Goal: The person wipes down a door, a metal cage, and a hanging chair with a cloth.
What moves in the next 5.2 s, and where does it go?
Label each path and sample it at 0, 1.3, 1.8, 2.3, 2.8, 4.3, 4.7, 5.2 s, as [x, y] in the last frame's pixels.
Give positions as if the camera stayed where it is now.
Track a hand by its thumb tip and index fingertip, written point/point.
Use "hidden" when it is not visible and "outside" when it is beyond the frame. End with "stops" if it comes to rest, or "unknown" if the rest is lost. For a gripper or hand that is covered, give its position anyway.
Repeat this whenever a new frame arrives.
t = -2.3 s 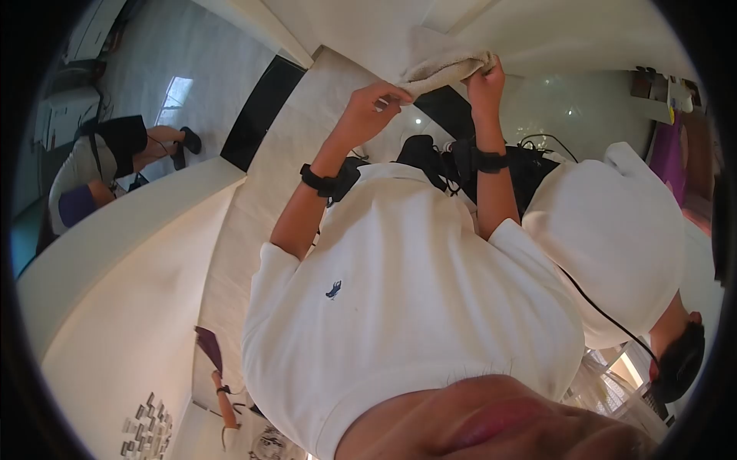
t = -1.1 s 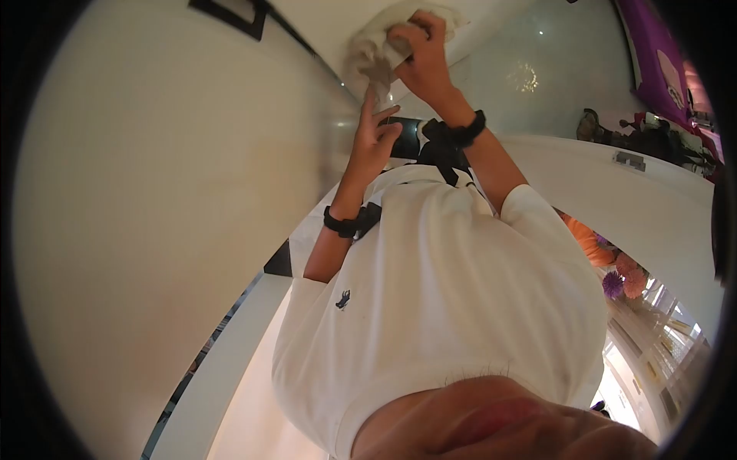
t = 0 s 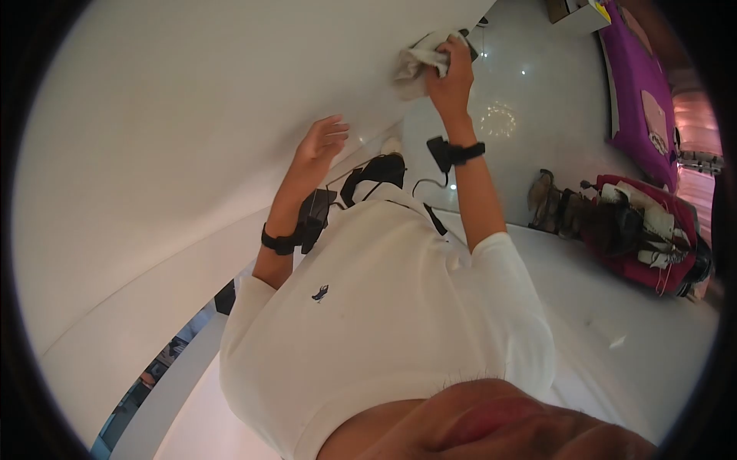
off-white cleaning cloth: [419, 64] [455, 10] [491, 50] [529, 114] [503, 101] [460, 261] [508, 290] [572, 337]
white door with black handle: [207, 103] [335, 85] [372, 115] [436, 175] [401, 300] [390, 257] [436, 236] [443, 329]
left hand: [338, 140]/[339, 121] [452, 31]/[440, 31] [478, 74]/[464, 77] [543, 126]/[545, 121] [460, 199]/[446, 228] [453, 260]/[457, 261] [462, 251]/[460, 273] [564, 281]/[558, 317]
right hand: [434, 58]/[443, 43] outside [480, 28]/[462, 18] [528, 118]/[512, 112] [497, 95]/[480, 90] [451, 263]/[444, 281] [495, 311]/[489, 342] [560, 335]/[568, 358]

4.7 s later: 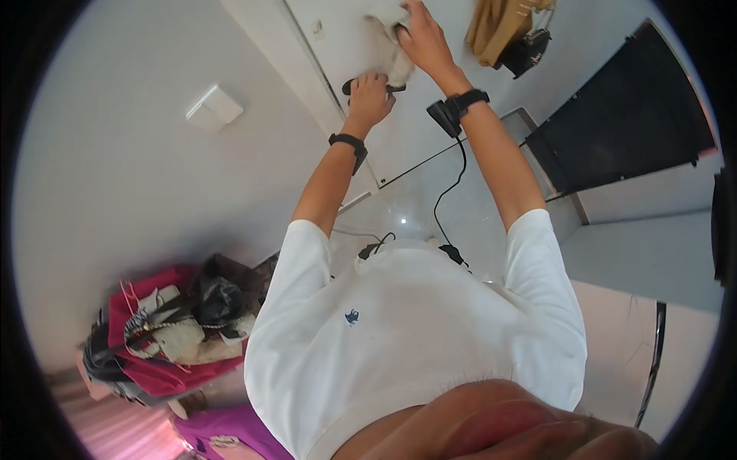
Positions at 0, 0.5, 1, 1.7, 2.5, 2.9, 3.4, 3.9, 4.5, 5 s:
off-white cleaning cloth: [391, 48] [287, 58] [281, 40] [279, 49] [290, 120] [274, 283] [242, 355] [229, 378] [177, 208] [307, 60]
white door with black handle: [409, 103] [402, 21] stops
left hand: [393, 97]/[385, 80] [322, 97]/[296, 80] [301, 88]/[274, 56] [308, 86]/[265, 61] [306, 139]/[292, 134] [273, 293]/[265, 286] [264, 358]/[245, 347] [239, 382]/[220, 385] [210, 308]/[204, 303] [266, 202]/[271, 188]
right hand: [403, 26]/[404, 4] [306, 49]/[303, 26] [296, 30]/[302, 8] [292, 68]/[287, 35] [323, 136]/[303, 120] [291, 272]/[276, 283] [254, 355]/[229, 358] [244, 375]/[221, 370] [196, 209]/[187, 195] [322, 57]/[321, 37]

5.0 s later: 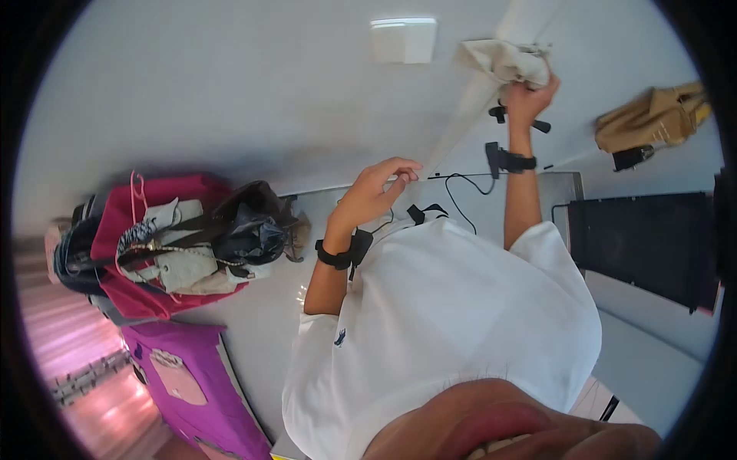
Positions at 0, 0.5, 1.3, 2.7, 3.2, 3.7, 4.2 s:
off-white cleaning cloth: [507, 62] [510, 29] [602, 285] [645, 390] [623, 381] [650, 387] [633, 357]
left hand: [404, 178]/[419, 167] [456, 184]/[471, 173] [609, 285]/[615, 276] [641, 389]/[651, 382] [622, 383]/[626, 378] [657, 389]/[661, 381] [641, 355]/[640, 349]
right hand: [521, 71]/[537, 56] [551, 49]/[570, 28] [586, 292]/[602, 284] [644, 418]/[640, 434] [639, 419]/[638, 434] [634, 421]/[638, 432] [629, 427]/[631, 437]

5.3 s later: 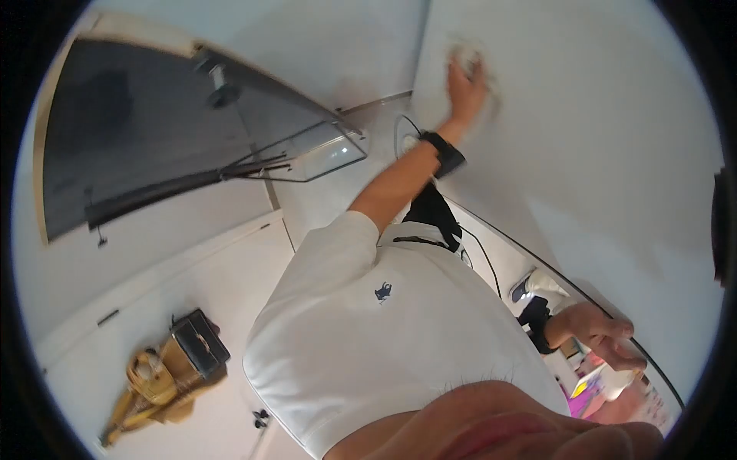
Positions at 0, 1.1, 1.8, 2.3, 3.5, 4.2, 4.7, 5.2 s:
off-white cleaning cloth: [474, 69] [348, 98] [222, 75] [314, 87] [243, 110] [224, 138] [159, 217] [122, 259]
left hand: [481, 61]/[463, 47] [358, 160]/[353, 107] [243, 103]/[218, 89] [237, 95]/[227, 83] [232, 143]/[223, 84] [244, 192]/[193, 102] [168, 231]/[156, 196] [109, 260]/[114, 254]
right hand: [631, 330]/[645, 364] [336, 126]/[339, 47] [194, 65]/[192, 29] [283, 76]/[281, 57] [270, 125]/[235, 103] [237, 141]/[243, 100] [151, 211]/[142, 191] [109, 261]/[95, 247]

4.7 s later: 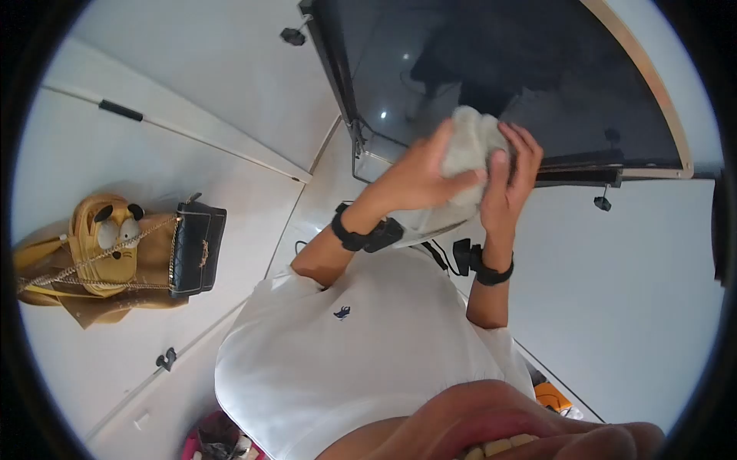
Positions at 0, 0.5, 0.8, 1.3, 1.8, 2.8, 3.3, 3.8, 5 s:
off-white cleaning cloth: [470, 152] [288, 84] [290, 72] [294, 71] [304, 69] [296, 79] [302, 80] [309, 108] [229, 345]
left hand: [477, 178]/[464, 124] [276, 60]/[275, 62] [284, 39]/[285, 36] [299, 40]/[297, 26] [294, 36]/[296, 29] [282, 40]/[287, 31] [295, 41]/[295, 22] [291, 74]/[274, 58] [240, 357]/[217, 337]
right hand: [493, 150]/[501, 126] [305, 67]/[307, 27] [303, 54]/[302, 30] [310, 53]/[303, 27] [318, 55]/[301, 28] [325, 61]/[307, 26] [329, 57]/[308, 25] [325, 98]/[317, 53] [229, 317]/[230, 313]

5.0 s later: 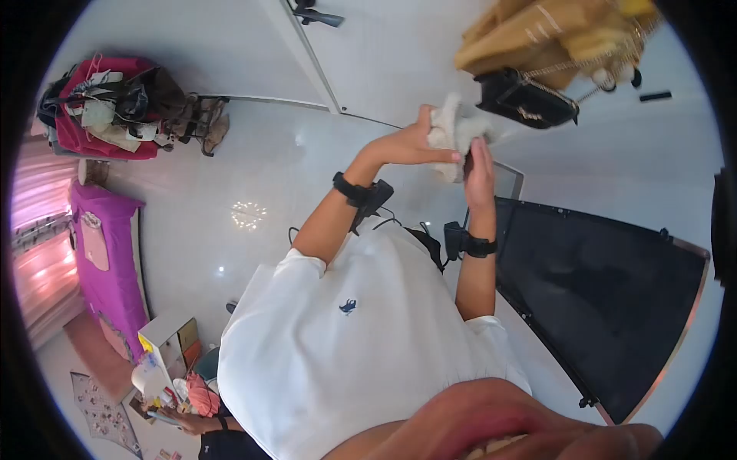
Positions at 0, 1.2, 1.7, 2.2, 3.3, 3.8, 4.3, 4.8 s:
off-white cleaning cloth: [454, 138] outside [292, 18] [295, 22] outside [310, 42] [338, 25] [344, 58]
white door with black handle: [426, 52] [433, 3] [411, 21] [366, 21] [385, 11] [413, 75] [348, 50] [348, 50]
left hand: [457, 160]/[441, 114] [279, 11]/outside [289, 24]/[293, 12] [293, 23]/[299, 11] outside [299, 48]/[313, 42] [319, 41]/[333, 22] [331, 69]/[353, 57]
right hand: [482, 140]/[469, 134] [306, 13]/[322, 26] [315, 16]/[322, 32] [334, 28]/[340, 37] [339, 52]/[338, 57] [353, 85]/[363, 79] [276, 54]/[285, 55] [297, 45]/[304, 31]

